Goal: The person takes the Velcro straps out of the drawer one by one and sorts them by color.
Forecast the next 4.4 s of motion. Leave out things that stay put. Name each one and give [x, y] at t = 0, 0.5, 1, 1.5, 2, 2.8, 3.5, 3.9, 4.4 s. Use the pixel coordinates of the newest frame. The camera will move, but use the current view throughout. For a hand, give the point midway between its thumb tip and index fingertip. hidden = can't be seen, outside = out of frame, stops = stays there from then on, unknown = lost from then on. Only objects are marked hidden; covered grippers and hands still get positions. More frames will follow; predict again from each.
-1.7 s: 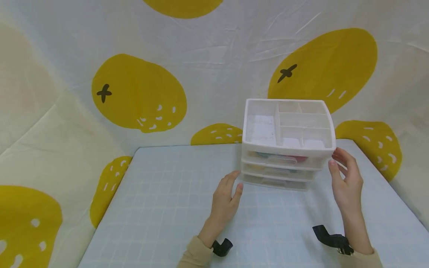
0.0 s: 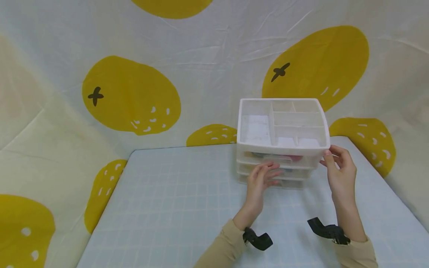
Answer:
clear plastic drawer: [278, 157] [279, 157] [279, 157] [280, 160] [281, 164] [283, 169] [285, 179] [286, 181] [287, 184]
left hand: [271, 165] [274, 163] [275, 164] [276, 169] [276, 177] [273, 183] [275, 196] [276, 199] [278, 202]

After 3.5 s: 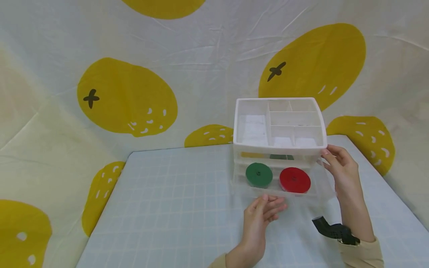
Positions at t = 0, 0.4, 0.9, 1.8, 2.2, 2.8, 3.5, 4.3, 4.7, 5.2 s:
left hand: [272, 197] [273, 200] [275, 202] [271, 211] [269, 208] [269, 193] [265, 181] [264, 186] stops

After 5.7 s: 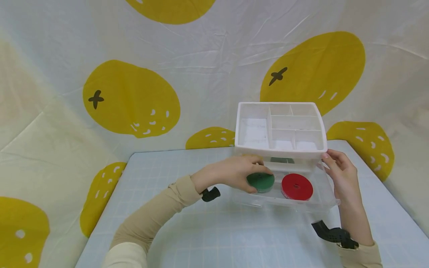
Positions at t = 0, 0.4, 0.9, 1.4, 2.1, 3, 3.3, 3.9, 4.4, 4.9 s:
green Velcro roll: [261, 180] [261, 177] [258, 174] [249, 169] [226, 166] [217, 165] [217, 165] [221, 166] stops
left hand: [264, 186] [266, 184] [264, 181] [254, 176] [230, 171] [222, 168] stops

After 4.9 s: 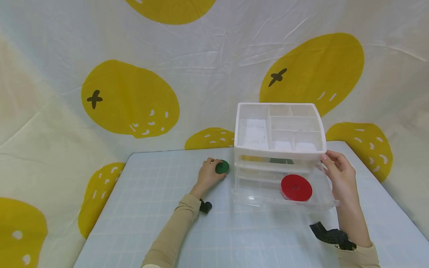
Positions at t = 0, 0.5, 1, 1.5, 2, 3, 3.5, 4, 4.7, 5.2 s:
left hand: [223, 170] [223, 170] [219, 169] [218, 167] [223, 166] [262, 173] [286, 179] [300, 186] [303, 198] [302, 200]

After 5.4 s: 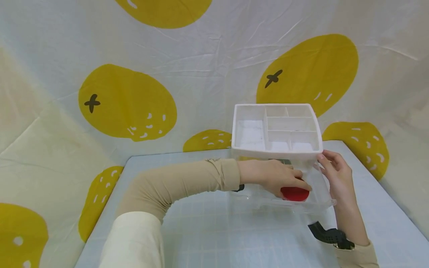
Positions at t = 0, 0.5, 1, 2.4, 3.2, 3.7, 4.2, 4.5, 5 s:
red Velcro roll: [294, 191] [290, 189] [283, 184] [243, 174] [218, 172] [216, 175] [218, 179] [218, 182] [219, 186]
left hand: [299, 200] [293, 198] [285, 191] [248, 180] [222, 176] [219, 178] [221, 181] [221, 183] [221, 187]

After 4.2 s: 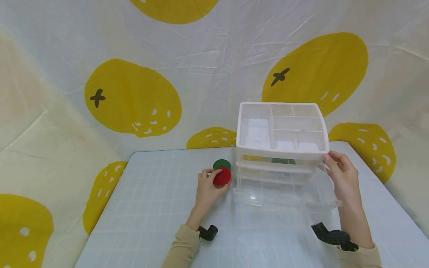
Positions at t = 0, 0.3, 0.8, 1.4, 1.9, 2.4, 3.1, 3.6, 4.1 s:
left hand: [224, 179] [224, 182] [225, 185] [224, 187] [222, 187] [225, 193] [252, 213] [275, 222] [287, 220]

